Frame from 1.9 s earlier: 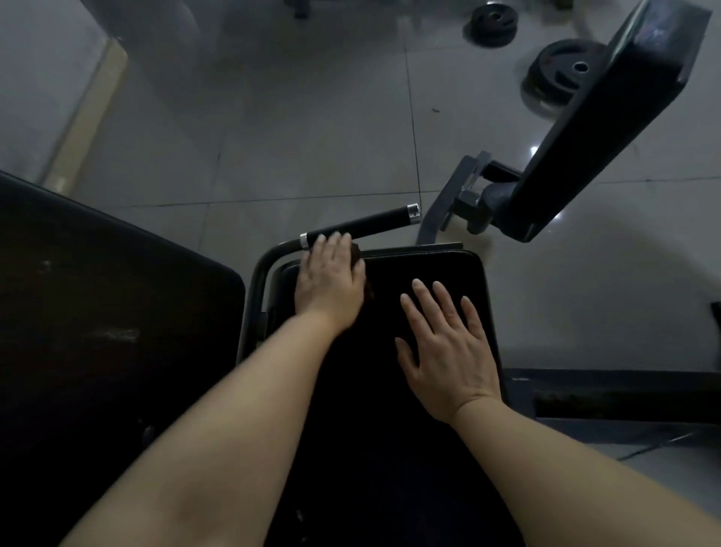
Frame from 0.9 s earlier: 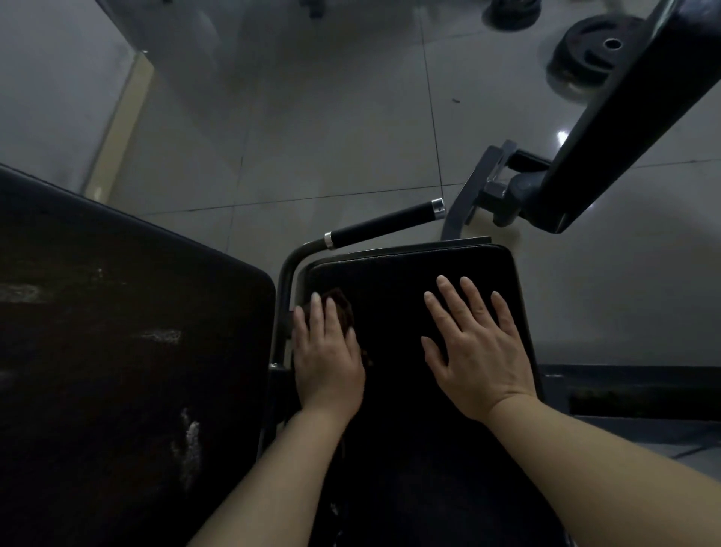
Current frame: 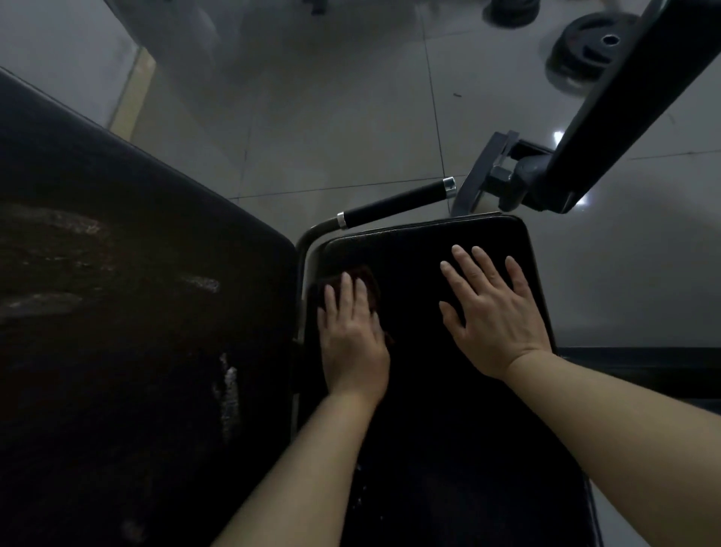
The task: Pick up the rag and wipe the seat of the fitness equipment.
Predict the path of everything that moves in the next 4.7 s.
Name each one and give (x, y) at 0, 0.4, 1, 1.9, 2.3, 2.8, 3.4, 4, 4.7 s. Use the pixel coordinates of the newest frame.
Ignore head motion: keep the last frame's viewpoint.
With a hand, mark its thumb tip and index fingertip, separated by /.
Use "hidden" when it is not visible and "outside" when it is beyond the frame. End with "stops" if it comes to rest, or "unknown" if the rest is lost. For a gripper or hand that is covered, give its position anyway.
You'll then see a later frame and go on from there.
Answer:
dark brown rag: (353, 293) (363, 277) (355, 267) (336, 361) (333, 355) (382, 313) (384, 303) (397, 331) (385, 465)
left hand: (370, 311)/(355, 278) (384, 291)/(370, 256) (372, 283)/(360, 252) (368, 387)/(346, 352) (357, 380)/(332, 344) (403, 334)/(395, 297) (398, 326)/(395, 287) (414, 357)/(411, 316) (409, 512)/(402, 455)
right hand: (445, 301)/(448, 264) (421, 364)/(425, 323) (421, 359)/(423, 322) (420, 359)/(424, 322) (419, 358)/(423, 321) (420, 360)/(417, 313) (451, 414)/(452, 371) stops

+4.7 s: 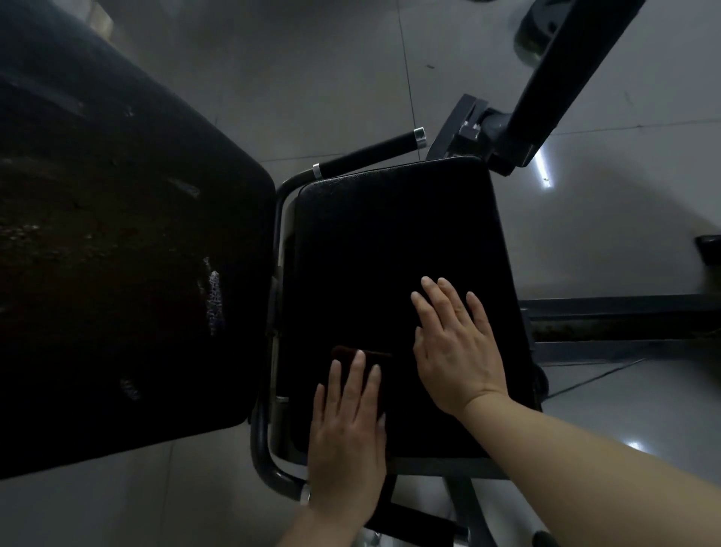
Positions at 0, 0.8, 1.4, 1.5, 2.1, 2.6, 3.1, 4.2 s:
dark brown rag: (359, 376) (348, 298) (336, 350) (339, 402) (304, 377) (303, 424) (314, 385) (310, 334)
left hand: (381, 412)/(375, 366) (363, 320)/(360, 288) (361, 376)/(346, 337) (369, 432)/(353, 388) (323, 382)/(296, 351) (334, 435)/(294, 406) (341, 400)/(318, 375) (296, 373)/(278, 311)
right hand: (420, 330)/(422, 296) (422, 372)/(425, 345) (415, 377)/(421, 339) (413, 382)/(418, 344) (411, 382)/(416, 343) (412, 382)/(417, 342) (413, 380)/(417, 344) (413, 366)/(415, 352)

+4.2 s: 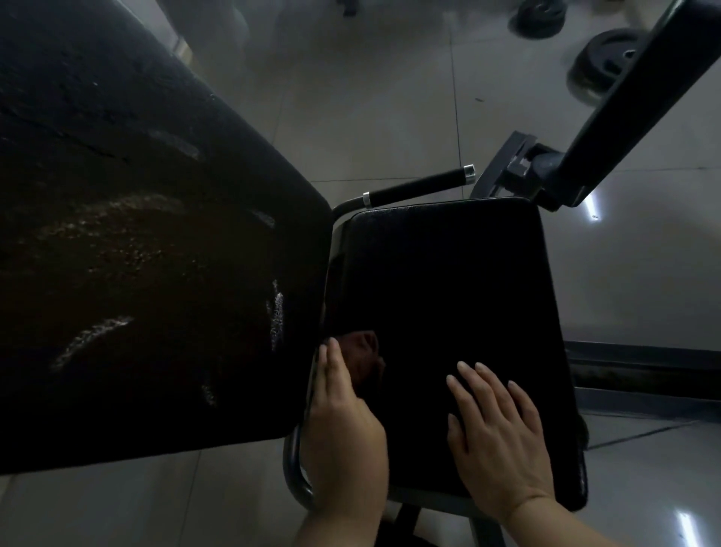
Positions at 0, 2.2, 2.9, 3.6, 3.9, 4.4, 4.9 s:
dark brown rag: (357, 359) (406, 208) (459, 204) (555, 342) (535, 263) (557, 385) (535, 275)
left hand: (341, 394)/(330, 334) (448, 221)/(436, 189) (415, 277)/(385, 257) (413, 279)/(383, 253) (408, 286)/(398, 266) (412, 317)/(404, 284) (414, 338)/(403, 306)
right hand: (454, 401)/(454, 386) (464, 264)/(464, 235) (413, 203)/(420, 203) (502, 359)/(528, 318) (499, 277)/(514, 240) (507, 442)/(522, 368) (507, 297)/(521, 261)

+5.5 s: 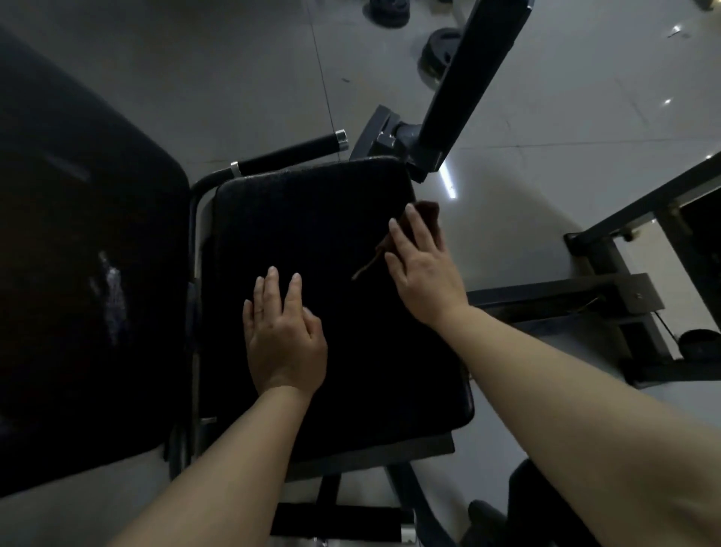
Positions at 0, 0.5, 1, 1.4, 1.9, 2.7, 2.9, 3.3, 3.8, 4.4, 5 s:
dark brown rag: (413, 231) (439, 377) (442, 317) (386, 420) (351, 413) (285, 424) (272, 421) (250, 401) (242, 345) (250, 354) hidden
left hand: (301, 309)/(290, 276) (278, 373)/(264, 334) (279, 372)/(265, 333) (264, 371)/(263, 338) (416, 433)/(392, 371) (345, 449)/(312, 387) (339, 446)/(316, 387) (276, 406)/(251, 372) (267, 334)/(225, 301) (237, 369)/(229, 317) unknown
right hand: (386, 253)/(392, 218) (413, 411)/(419, 356) (424, 336)/(435, 293) (333, 451)/(335, 396) (419, 387)/(416, 338) (374, 372)/(387, 329) (376, 374)/(389, 330) (374, 373)/(387, 330) (373, 376)/(386, 332) (354, 337)/(360, 289) unknown

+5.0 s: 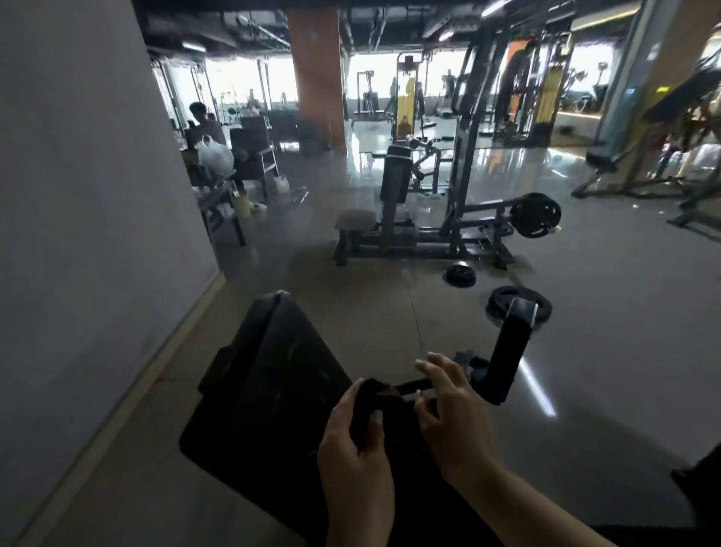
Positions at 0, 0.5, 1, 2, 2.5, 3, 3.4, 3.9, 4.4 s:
dark brown rag: (375, 408) (158, 439) (240, 397) (273, 307) (263, 342) (256, 352) (274, 318) (256, 374) (275, 323)
left hand: (378, 408)/(373, 378) (187, 440)/(152, 419) (251, 394)/(226, 362) (294, 315)/(280, 283) (270, 363)/(277, 317) (273, 384)/(272, 329) (289, 324)/(280, 292) (273, 427)/(273, 359) (283, 332)/(287, 297)
right hand: (416, 396)/(412, 355) (292, 408)/(299, 359) (280, 415)/(284, 380) (294, 381)/(306, 355) (307, 359)/(317, 336) (288, 379)/(297, 353) (291, 396)/(303, 374) (282, 411)/(298, 385) (293, 397)/(306, 379)

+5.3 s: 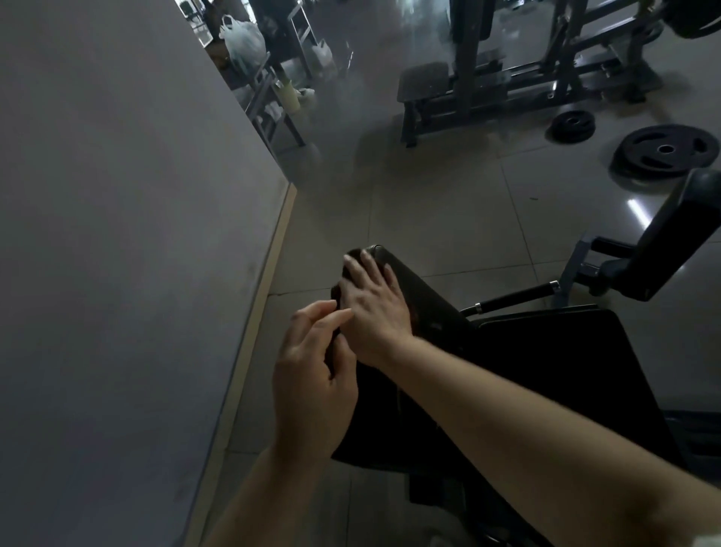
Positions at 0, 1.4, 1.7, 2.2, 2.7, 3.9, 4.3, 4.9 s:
dark brown rag: (363, 282) (407, 386) (385, 291) (409, 363) (379, 257) (411, 272) (413, 413) (405, 396)
left hand: (338, 327)/(346, 307) (357, 332)/(365, 316) (380, 334)/(384, 313) (362, 330)/(364, 307) (357, 332)/(364, 306) (394, 356)/(410, 348) (400, 350)/(407, 339) (388, 329)/(398, 313)
right hand: (336, 300)/(334, 265) (372, 395)/(389, 344) (368, 280)/(384, 251) (373, 387)/(377, 337) (363, 257)/(373, 233) (413, 268)/(416, 258) (382, 449)/(393, 393) (363, 427)/(366, 367)

